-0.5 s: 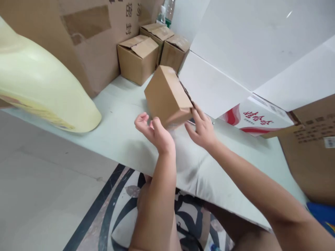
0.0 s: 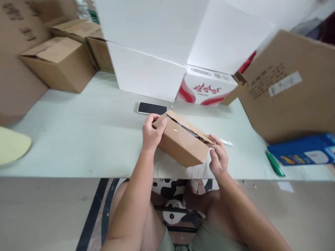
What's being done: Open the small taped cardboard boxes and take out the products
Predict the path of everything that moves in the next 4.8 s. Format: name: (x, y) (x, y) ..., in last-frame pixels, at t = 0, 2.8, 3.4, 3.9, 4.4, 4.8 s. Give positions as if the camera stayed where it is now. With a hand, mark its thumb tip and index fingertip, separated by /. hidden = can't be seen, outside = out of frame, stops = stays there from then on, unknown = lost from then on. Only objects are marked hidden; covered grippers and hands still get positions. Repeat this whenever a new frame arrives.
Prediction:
small brown cardboard box with torn flaps: (183, 139) (225, 154) (228, 154) (209, 148) (214, 151) (217, 157)
white utility knife: (226, 142) (264, 168) (267, 171) (238, 139) stops
white product box with brown squares: hidden hidden (229, 152) (209, 140) (215, 146) (219, 153)
left hand: (166, 120)/(161, 121) (216, 156)/(209, 143) (213, 149)/(210, 143) (200, 129)/(187, 132) (197, 133)/(187, 135) (192, 145)/(194, 154)
right hand: (212, 149)/(204, 147) (247, 166)/(239, 159) (274, 170)/(252, 164) (231, 145)/(234, 139) (240, 147)/(238, 147) (258, 167)/(231, 160)

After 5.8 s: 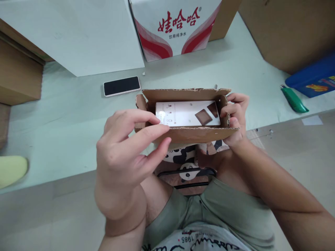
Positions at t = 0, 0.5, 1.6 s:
small brown cardboard box with torn flaps: (186, 117) (186, 118) (177, 121)
white product box with brown squares: (187, 114) (188, 115) (180, 116)
left hand: (165, 138)/(172, 140) (178, 137)/(171, 146) (151, 136)/(155, 135)
right hand: (233, 119)/(219, 118) (230, 123)/(217, 120) (217, 118)/(204, 110)

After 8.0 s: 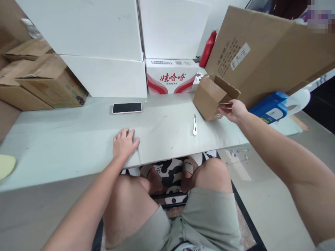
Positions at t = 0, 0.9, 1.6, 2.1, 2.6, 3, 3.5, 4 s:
small brown cardboard box with torn flaps: (214, 98) (201, 79) stops
taped brown cardboard box: (55, 82) (55, 82) (55, 82) (58, 83) (61, 83) (61, 91) (91, 116) (107, 129)
right hand: (227, 103)/(226, 100) (168, 103)/(167, 100) (137, 142)/(138, 141) (136, 143)/(138, 141) (136, 143)/(138, 141) (136, 142)/(139, 140) (137, 141)/(139, 140) (155, 138)/(151, 134)

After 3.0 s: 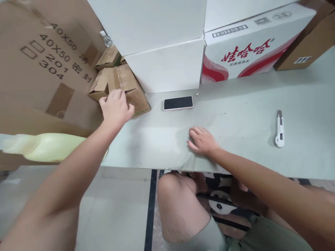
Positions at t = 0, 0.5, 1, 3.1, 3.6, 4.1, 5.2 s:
taped brown cardboard box: (126, 89) (152, 116) (162, 126) (258, 140) (257, 141) (259, 142) (260, 141)
left hand: (130, 104)/(128, 97) (171, 143)/(166, 140) (138, 122)/(133, 114) (218, 144)/(220, 131) (221, 146)/(224, 132) (222, 147)/(223, 134) (223, 148)/(223, 131)
right hand: (188, 141)/(190, 138) (189, 140)/(190, 137) (216, 143)/(210, 136) unknown

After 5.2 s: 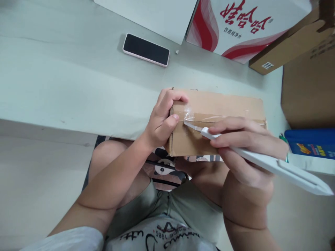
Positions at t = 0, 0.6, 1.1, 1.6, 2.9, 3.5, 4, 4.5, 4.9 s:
white utility knife: hidden (280, 157) (285, 155) outside hidden (234, 117) stops
taped brown cardboard box: (216, 123) (219, 125) (217, 125) (228, 127) (205, 115) (216, 141) (215, 131) (219, 147) (225, 146)
light blue product box: hidden hidden hidden hidden (210, 103) (219, 128) (219, 117) (216, 143) (226, 144)
left hand: (181, 121)/(187, 103) (182, 121)/(186, 104) (181, 131)/(186, 99) (180, 121)/(175, 87) (189, 82)/(174, 90) (171, 90)/(169, 110) (169, 110)/(160, 119) (171, 126)/(185, 133) (164, 119)/(187, 140)

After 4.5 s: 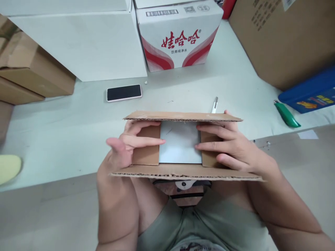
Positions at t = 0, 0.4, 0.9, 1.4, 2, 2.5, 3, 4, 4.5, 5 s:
taped brown cardboard box: (183, 145) (187, 142) (179, 135) (181, 132) (176, 125) (175, 128) (171, 126) (177, 128) (178, 107) (182, 96)
light blue product box: (180, 142) (186, 141) (183, 139) (189, 142) (175, 126) (164, 129) (169, 126) (163, 122) hidden hidden
left hand: (112, 149)/(157, 144) (114, 146)/(161, 149) (72, 143)/(112, 143) (181, 123)/(153, 142) (166, 100)/(159, 115) (158, 109)/(139, 131) (172, 111)/(150, 120) (169, 126)/(139, 90) unknown
right hand: (212, 159)/(195, 151) (228, 157)/(206, 151) (231, 159)/(213, 144) (223, 158)/(207, 148) (210, 153)/(198, 140) (203, 152)/(191, 143) (198, 152)/(188, 139) (201, 152)/(190, 139) (185, 125)/(178, 111) (259, 170)/(202, 126)

